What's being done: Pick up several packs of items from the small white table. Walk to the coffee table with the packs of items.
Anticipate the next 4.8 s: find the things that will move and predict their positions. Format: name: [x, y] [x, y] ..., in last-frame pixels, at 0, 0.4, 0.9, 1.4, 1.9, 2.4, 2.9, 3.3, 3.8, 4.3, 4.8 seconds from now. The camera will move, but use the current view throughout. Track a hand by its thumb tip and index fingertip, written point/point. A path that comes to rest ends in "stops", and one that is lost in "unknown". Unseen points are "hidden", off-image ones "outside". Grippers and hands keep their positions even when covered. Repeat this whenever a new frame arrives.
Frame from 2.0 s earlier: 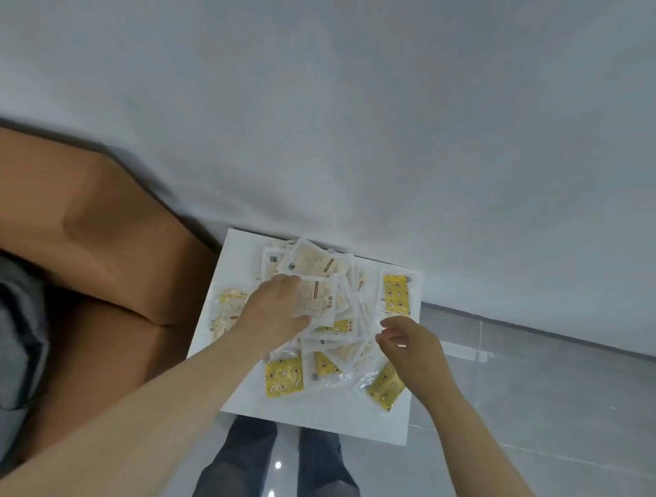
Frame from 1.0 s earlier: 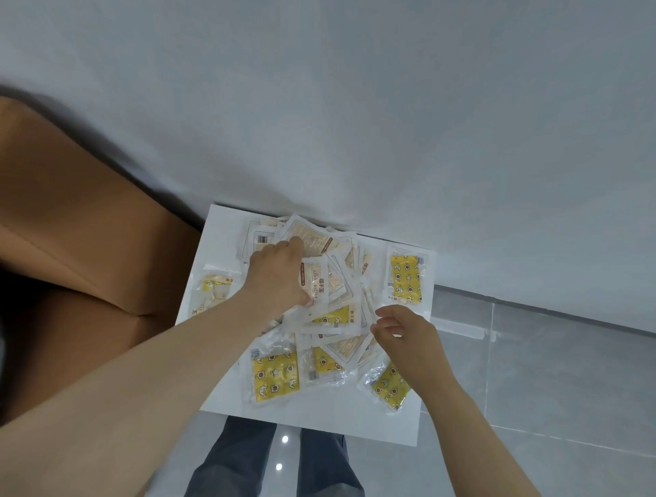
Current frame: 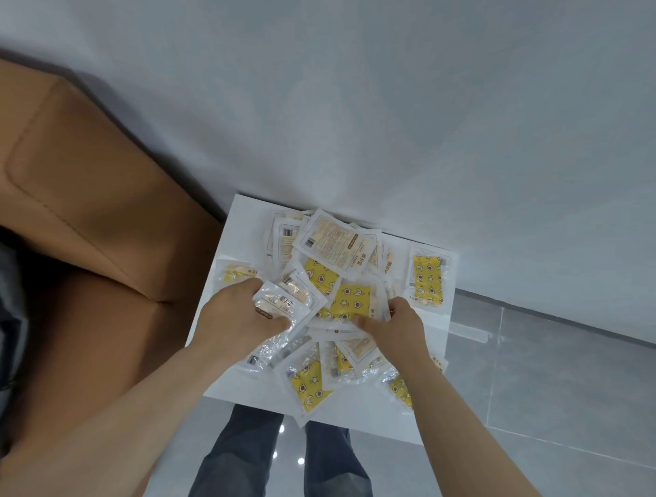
bunch of white printed packs: [281, 316] [279, 313] [285, 316] [385, 382] hidden hidden hidden hidden hidden hidden hidden
bunch of yellow-front packs: [351, 301] [353, 298] [410, 306] hidden hidden hidden hidden hidden hidden hidden hidden
left hand: [290, 315]/[273, 299] [292, 311]/[273, 293] [302, 322]/[280, 304] [433, 391]/[387, 349] unknown
right hand: [354, 314]/[376, 308] [373, 310]/[374, 305] [429, 320]/[431, 317] outside unknown

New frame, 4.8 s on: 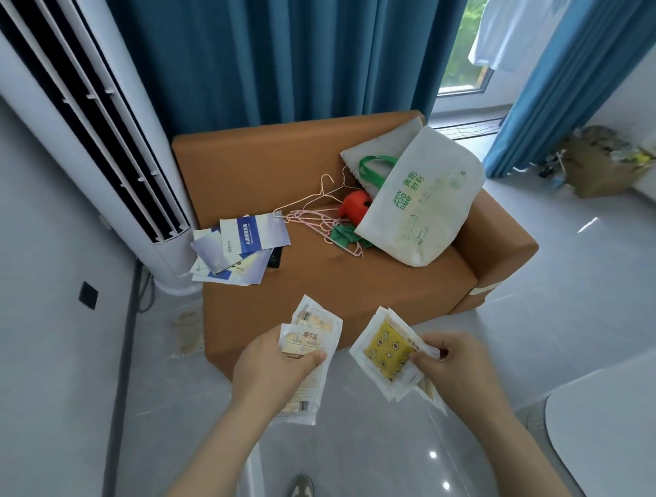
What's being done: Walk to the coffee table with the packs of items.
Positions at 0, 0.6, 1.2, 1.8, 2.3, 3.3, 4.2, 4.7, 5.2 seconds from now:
bunch of white printed packs: [308, 359] [395, 247] [472, 193] [588, 182] [655, 194] outside outside outside outside
bunch of yellow-front packs: [390, 350] [456, 247] [522, 204] [638, 200] outside outside outside outside outside
left hand: [323, 349]/[307, 342] [407, 241]/[395, 237] [487, 188]/[476, 186] [603, 182]/[592, 179] outside outside outside outside outside
right hand: [417, 357]/[402, 359] [477, 252]/[466, 248] [540, 209]/[533, 209] [655, 208]/[652, 202] outside outside outside outside outside

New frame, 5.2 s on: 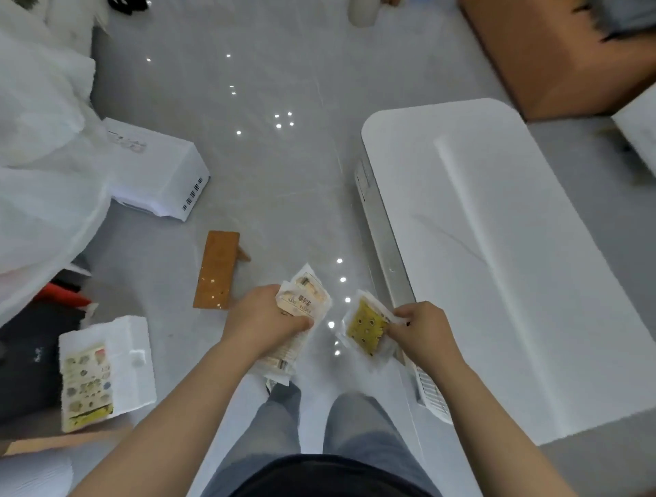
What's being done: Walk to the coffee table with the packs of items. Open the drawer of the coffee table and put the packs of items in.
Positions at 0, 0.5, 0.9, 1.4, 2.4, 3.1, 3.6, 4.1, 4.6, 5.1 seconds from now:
bunch of white printed packs: [295, 320] [309, 233] [354, 187] [372, 158] [376, 203] [354, 207] [357, 202] [355, 205] stops
bunch of yellow-front packs: [368, 328] [362, 262] [395, 230] [394, 205] [392, 234] [383, 240] [414, 245] stops
white coffee table drawer: hidden hidden hidden [382, 252] [382, 252] [382, 252] [382, 252] [382, 252] [384, 257] [364, 249]
left hand: [314, 313]/[296, 301] [325, 231]/[316, 220] [368, 188]/[360, 181] [383, 163]/[379, 154] [382, 213]/[384, 206] [366, 218]/[368, 211] [370, 211]/[372, 206] [368, 214]/[368, 209] stops
right hand: [392, 328]/[393, 337] [382, 268]/[377, 266] [415, 241]/[408, 240] [405, 224]/[400, 221] [395, 246]/[392, 238] [381, 250]/[381, 245] [409, 250]/[407, 251] [373, 255]/[381, 256] [371, 259]/[384, 258] [367, 243]/[371, 243]

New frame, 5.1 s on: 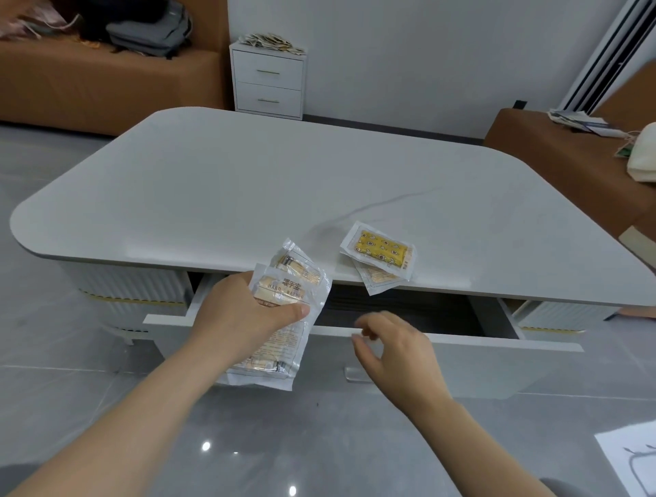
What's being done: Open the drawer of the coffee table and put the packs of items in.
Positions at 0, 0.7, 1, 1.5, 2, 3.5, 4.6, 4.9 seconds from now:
bunch of white printed packs: [281, 317] [260, 328] [254, 334] [244, 341] [242, 354] [246, 373] stops
bunch of yellow-front packs: [380, 252] [380, 252] [380, 252] [380, 252] [380, 252] [345, 294] [333, 366] [321, 369]
white coffee table drawer: [361, 348] [364, 370] [365, 396] [365, 415] stops
left hand: [308, 304]/[288, 299] [292, 317]/[276, 311] [289, 326]/[260, 323] [278, 336]/[248, 331] [270, 336]/[233, 337] [338, 268]/[340, 287] [301, 332]/[291, 331] [303, 339]/[295, 326]
right hand: [355, 333]/[353, 325] [357, 342]/[370, 366] [353, 365]/[378, 394] [342, 360]/[354, 366] [343, 352]/[345, 340] [376, 311]/[355, 291] [356, 356]/[357, 354] [353, 348]/[363, 337]

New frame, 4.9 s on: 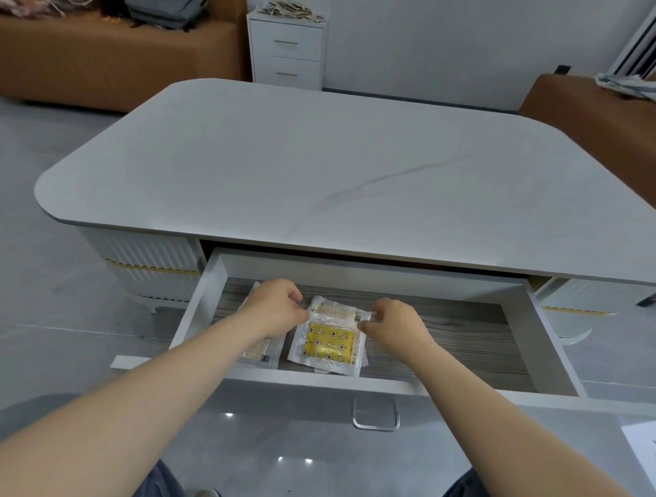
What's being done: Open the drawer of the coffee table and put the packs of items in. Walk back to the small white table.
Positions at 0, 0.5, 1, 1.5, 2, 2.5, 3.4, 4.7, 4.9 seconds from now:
left hand: [309, 309]/[302, 297] [335, 249]/[334, 227] [389, 116]/[384, 107] unknown
right hand: [360, 320]/[372, 311] [405, 268]/[403, 245] [458, 116]/[454, 105] unknown

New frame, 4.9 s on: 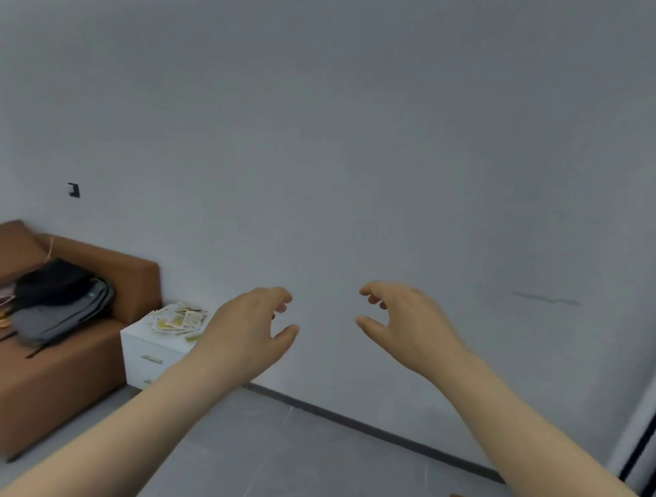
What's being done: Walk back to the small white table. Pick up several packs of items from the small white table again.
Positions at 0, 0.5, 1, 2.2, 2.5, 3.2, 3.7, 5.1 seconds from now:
left hand: [299, 322]/[295, 293] [261, 265]/[258, 252] [237, 255]/[232, 248] [162, 253]/[160, 252] [160, 257]/[159, 257] [165, 293]/[161, 294] [173, 314]/[154, 307] [168, 316]/[166, 314]
right hand: [357, 311]/[359, 282] [292, 257]/[291, 244] [263, 246]/[261, 239] [189, 258]/[191, 257] [189, 263]/[191, 264] [188, 292]/[192, 294] [190, 310]/[199, 309] [173, 319]/[191, 319]

